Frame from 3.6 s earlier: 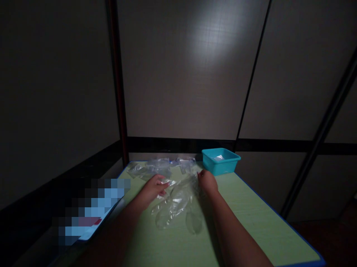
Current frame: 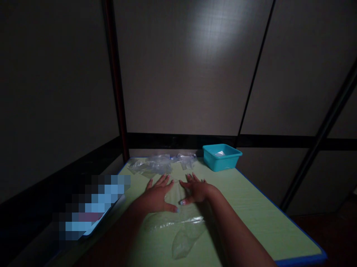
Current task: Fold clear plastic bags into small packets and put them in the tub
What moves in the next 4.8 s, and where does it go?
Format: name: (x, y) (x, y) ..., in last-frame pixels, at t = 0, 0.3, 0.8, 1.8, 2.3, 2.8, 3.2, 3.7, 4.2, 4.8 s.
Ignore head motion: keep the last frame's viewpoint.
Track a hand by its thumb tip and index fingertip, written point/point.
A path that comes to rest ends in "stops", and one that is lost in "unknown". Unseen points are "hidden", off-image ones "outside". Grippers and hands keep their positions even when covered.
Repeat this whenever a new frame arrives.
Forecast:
clear plastic glove-shaped bag: (176, 214) (176, 209) (177, 222) (176, 217) (176, 215) (179, 214) (176, 215) (175, 213) (176, 213) (178, 211)
left hand: (176, 214)/(175, 181) (177, 199)/(173, 178) (187, 205)/(187, 183) (177, 197)/(171, 179) unknown
right hand: (183, 206)/(180, 181) (182, 207)/(181, 179) (186, 221)/(176, 182) (186, 216)/(179, 180) (189, 216)/(180, 180) (187, 209)/(183, 177) (186, 208)/(183, 178) (184, 197)/(183, 179) (186, 194)/(183, 179) (200, 177)/(197, 175)

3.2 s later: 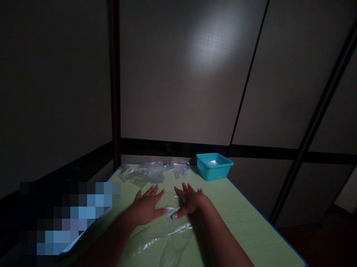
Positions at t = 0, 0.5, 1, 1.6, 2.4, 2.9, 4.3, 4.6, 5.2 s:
right hand: (177, 220)/(175, 186) (175, 207)/(175, 188) (178, 204)/(176, 188) (193, 186)/(189, 184) (190, 192)/(193, 187) (191, 193)/(193, 188) (192, 194)/(193, 191) (189, 186)/(192, 185) (194, 167)/(172, 176)

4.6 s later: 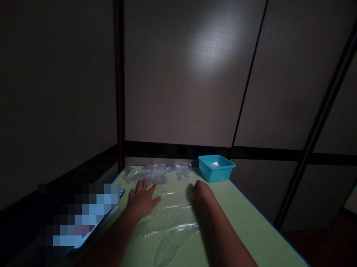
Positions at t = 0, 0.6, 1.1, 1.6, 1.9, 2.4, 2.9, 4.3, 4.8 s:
left hand: (161, 196)/(156, 183) (152, 176)/(175, 181) (150, 175)/(173, 179) (154, 175)/(176, 182) (154, 175)/(175, 182) (155, 176)/(175, 185) (153, 174)/(172, 179) (151, 173)/(169, 176) (151, 173)/(170, 175)
right hand: (192, 188)/(194, 187) (196, 169)/(175, 178) (194, 171)/(173, 182) (197, 169)/(177, 177) (195, 170)/(176, 180) (190, 172)/(175, 182) (191, 172)/(176, 182) (188, 175)/(174, 185) (188, 175)/(174, 186)

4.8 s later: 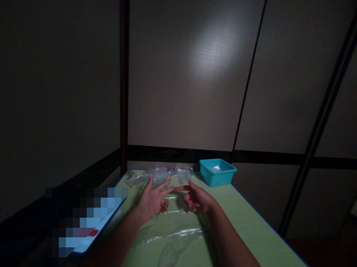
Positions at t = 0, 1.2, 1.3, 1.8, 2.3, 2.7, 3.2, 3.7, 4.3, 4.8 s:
clear plastic glove-shaped bag: (172, 227) (174, 226) (174, 226) (172, 228) (169, 235) (170, 237) (171, 237) stops
left hand: (154, 177)/(172, 179) (160, 183)/(161, 184) (162, 188)/(161, 189) (162, 202)/(161, 191) (163, 200)/(158, 191) (161, 201)/(157, 193) (160, 199)/(159, 198) (159, 199)/(156, 196) (162, 194)/(162, 196) (171, 195)/(170, 201)
right hand: (189, 179)/(176, 190) (187, 203)/(191, 200) (187, 206)/(191, 201) (183, 199)/(183, 197) (176, 231)/(171, 196) (180, 234)/(172, 195) (179, 229)/(175, 193) unknown

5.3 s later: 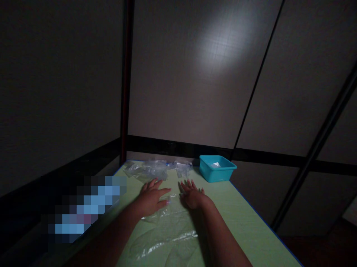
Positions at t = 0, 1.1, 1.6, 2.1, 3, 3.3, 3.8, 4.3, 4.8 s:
clear plastic glove-shaped bag: (169, 227) (169, 227) (168, 226) (170, 223) (172, 213) (171, 208) (173, 206) (172, 204) (173, 196)
left hand: (167, 203)/(170, 190) (165, 211)/(168, 194) (165, 216)/(170, 191) (167, 208)/(169, 191) (163, 217)/(169, 189) (167, 209)/(171, 187) (170, 225)/(168, 205) (176, 230)/(178, 215) (178, 201)/(175, 202)
right hand: (182, 196)/(181, 183) (180, 187)/(185, 179) (171, 191)/(177, 178) (178, 187)/(184, 177) (178, 192)/(188, 177) (179, 200)/(186, 179) (183, 197)/(193, 178) (183, 197)/(192, 178) (182, 188)/(188, 177)

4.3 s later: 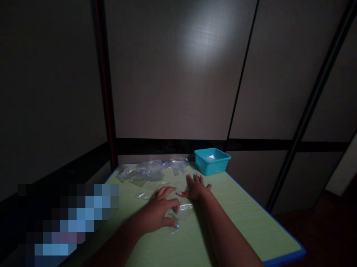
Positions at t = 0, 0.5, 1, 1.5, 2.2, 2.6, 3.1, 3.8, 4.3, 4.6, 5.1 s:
clear plastic glove-shaped bag: (170, 203) (171, 196) (168, 202) stops
left hand: (176, 229)/(177, 214) (175, 200)/(172, 202) (172, 194)/(168, 199) (170, 184)/(167, 196) (170, 201)/(168, 180) (168, 210)/(168, 189) (168, 205)/(167, 182) (168, 207)/(166, 184) (165, 194)/(159, 175) (167, 197)/(159, 179) (168, 204)/(162, 184)
right hand: (182, 195)/(188, 174) (179, 185)/(185, 174) (177, 213)/(179, 207) (181, 212)/(180, 210) (180, 207)/(182, 205) (177, 190)/(179, 189) (178, 192)/(179, 189) (177, 188)/(179, 186) (179, 188)/(180, 178) (175, 208)/(178, 179) (177, 215)/(175, 182)

